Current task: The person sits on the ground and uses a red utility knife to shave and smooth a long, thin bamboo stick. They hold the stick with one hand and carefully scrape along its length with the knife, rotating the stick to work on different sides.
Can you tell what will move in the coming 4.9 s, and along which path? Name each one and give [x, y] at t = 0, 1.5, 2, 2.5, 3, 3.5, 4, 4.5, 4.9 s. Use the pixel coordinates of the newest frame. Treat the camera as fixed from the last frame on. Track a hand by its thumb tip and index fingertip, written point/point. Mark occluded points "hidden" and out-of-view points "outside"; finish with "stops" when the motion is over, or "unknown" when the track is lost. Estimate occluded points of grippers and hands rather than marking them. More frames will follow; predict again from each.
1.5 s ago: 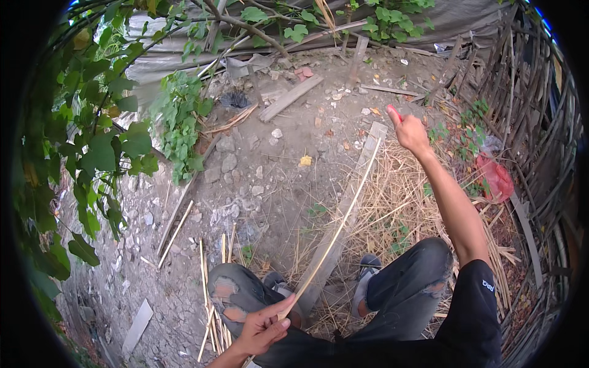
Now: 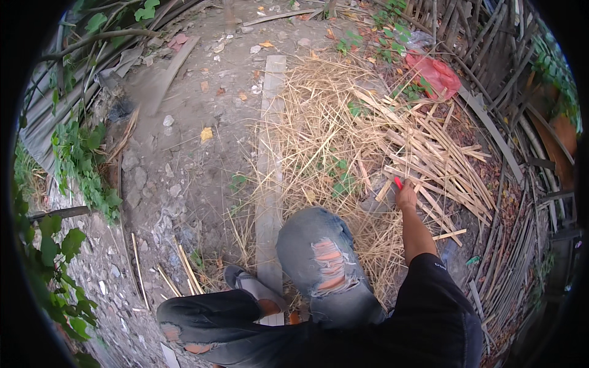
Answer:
red utility knife: [399, 184] [219, 78] [280, 92] [243, 101] [212, 119] [221, 187] [227, 160] [202, 193] [218, 240]
flat bamboo strip with a knot: hidden [180, 186] [125, 183] [168, 196] [202, 231] [174, 234] [156, 241] [191, 241] [174, 234]
left hand: [219, 343]/[212, 337] [199, 249]/[194, 214] [137, 220]/[145, 202] [173, 251]/[188, 236] [208, 267]/[217, 257] [175, 245]/[190, 247] [155, 253]/[175, 259] [190, 255]/[206, 266] [180, 246]/[190, 259]
right hand: [398, 190]/[404, 182] [197, 41]/[191, 65] [281, 109]/[281, 82] [237, 108]/[247, 103] [188, 150]/[201, 153] [224, 223]/[228, 217] [225, 191]/[228, 179] [192, 230]/[194, 220] [218, 265]/[212, 255]

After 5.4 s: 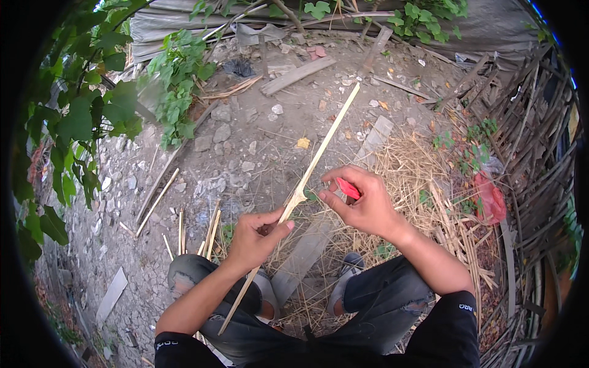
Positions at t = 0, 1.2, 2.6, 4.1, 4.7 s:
red utility knife: [349, 189] [326, 195] [348, 177] [325, 205] [330, 197]
flat bamboo strip with a knot: [294, 201] [306, 221] [313, 228] [303, 225] [303, 224]
left hand: [290, 225]/[289, 210] [307, 241]/[304, 232] [309, 244]/[308, 229] [302, 238]/[303, 224] [304, 238]/[305, 223]
right hand: [327, 196]/[328, 181] [313, 205]/[315, 205] [330, 187]/[333, 185] [323, 210]/[334, 203] [322, 210]/[322, 196]

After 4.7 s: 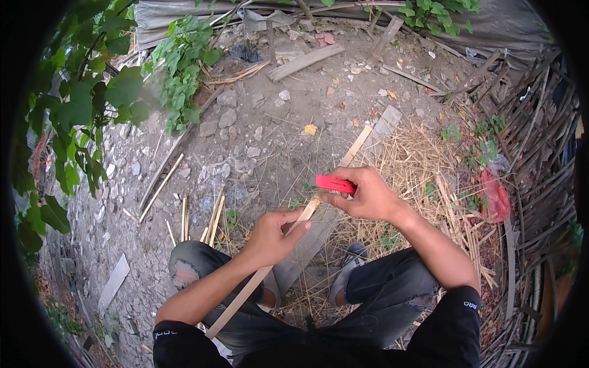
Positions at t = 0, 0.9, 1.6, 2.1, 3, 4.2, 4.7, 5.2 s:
red utility knife: [336, 185] [322, 197] [351, 160] [360, 155] [327, 196] [374, 149] [316, 194] [349, 134]
flat bamboo strip with a knot: [307, 212] [298, 205] [304, 204] [310, 204] [300, 196] [297, 204] [291, 203] [299, 203]
left hand: [309, 226]/[309, 210] [301, 219]/[301, 200] [302, 223]/[303, 205] [301, 221]/[315, 218] [300, 206]/[302, 189] [297, 219]/[300, 195] [293, 209]/[301, 192] [301, 203]/[312, 204]
right hand: [327, 198]/[328, 183] [317, 204]/[325, 202] [344, 166]/[358, 166] [341, 162]/[344, 159] [327, 206]/[335, 204] [370, 155]/[375, 163] [323, 200]/[329, 200] [356, 145]/[360, 146]

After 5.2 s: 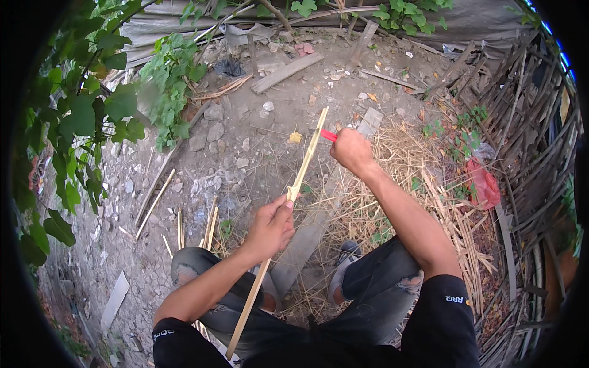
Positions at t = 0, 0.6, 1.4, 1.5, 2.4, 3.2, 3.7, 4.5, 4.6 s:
red utility knife: [330, 136] [361, 128] [336, 142] [321, 159] [368, 126] [296, 191] [292, 193] [349, 120] [347, 124]
flat bamboo strip with a knot: [288, 202] [304, 207] [277, 192] [283, 195] [305, 230] [274, 195] [274, 201] [274, 201] [270, 198]
left hand: [289, 202]/[300, 202] [309, 205]/[312, 215] [276, 190]/[277, 176] [279, 198]/[281, 184] [307, 238]/[308, 216] [282, 197]/[273, 177] [282, 203]/[272, 183] [284, 208]/[279, 187] [280, 203]/[274, 182]
right hand: [338, 146]/[342, 147] [367, 137]/[371, 136] [336, 153]/[341, 153] [324, 167]/[330, 167] [374, 139]/[376, 140] [303, 199]/[311, 200] [303, 200]/[307, 198] [354, 128]/[355, 129] [352, 133]/[354, 134]

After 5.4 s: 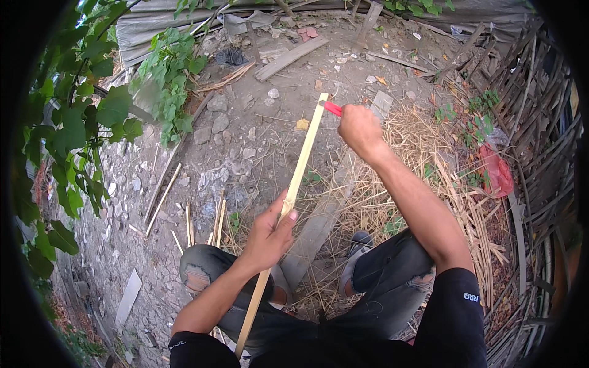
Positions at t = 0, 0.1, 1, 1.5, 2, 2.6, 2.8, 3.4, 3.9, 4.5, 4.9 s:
red utility knife: [334, 109] [373, 99] [297, 173] [353, 115] [374, 119] [332, 130] [324, 154] [369, 127] [325, 148] [313, 183] [341, 149]
flat bamboo strip with a knot: [287, 208] [296, 215] [275, 195] [296, 209] [275, 197] [287, 210] [284, 212] [289, 209] [290, 206] [291, 202] [291, 210]
left hand: [293, 213]/[290, 188] [298, 221]/[296, 194] [276, 191]/[292, 191] [299, 208]/[315, 208] [277, 196]/[294, 193] [290, 209]/[305, 208] [288, 208]/[304, 208] [294, 211]/[303, 205] [297, 207]/[306, 205] [299, 206]/[295, 195] [297, 216]/[291, 201]
right hand: [350, 120]/[351, 124] [375, 112]/[376, 116] [317, 167]/[318, 168] [365, 121]/[367, 123] [379, 132]/[380, 132] [342, 142]/[343, 144] [337, 162]/[339, 161] [372, 141]/[376, 142] [344, 152]/[343, 154] [328, 180]/[333, 182] [348, 158]/[352, 159]

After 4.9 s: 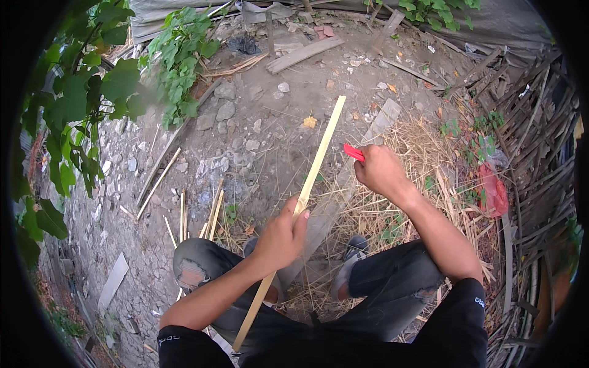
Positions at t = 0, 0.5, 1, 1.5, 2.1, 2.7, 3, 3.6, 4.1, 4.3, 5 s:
red utility knife: [354, 153] [317, 186] [408, 130] [355, 146] [352, 143] [378, 131] [318, 180] [329, 145] [376, 138] [319, 189] [380, 137]
flat bamboo strip with a knot: [299, 210] [294, 202] [311, 229] [301, 204] [304, 216] [300, 213] [292, 201] [290, 211] [294, 209] [292, 203] [285, 208]
left hand: [305, 217]/[299, 200] [302, 206]/[295, 192] [315, 236]/[311, 218] [307, 211]/[300, 193] [310, 220]/[307, 204] [305, 214]/[308, 208] [294, 198]/[309, 206] [295, 208]/[302, 223] [294, 208]/[304, 224] [295, 201]/[304, 216] [288, 210]/[293, 220]
right hand: [361, 163]/[364, 165] [334, 184]/[336, 187] [409, 141]/[410, 143] [367, 157]/[367, 158] [367, 148]/[368, 152] [380, 144]/[382, 144] [338, 186]/[338, 184] [349, 150]/[349, 152] [380, 154]/[382, 155] [339, 192]/[341, 192] [384, 149]/[386, 150]

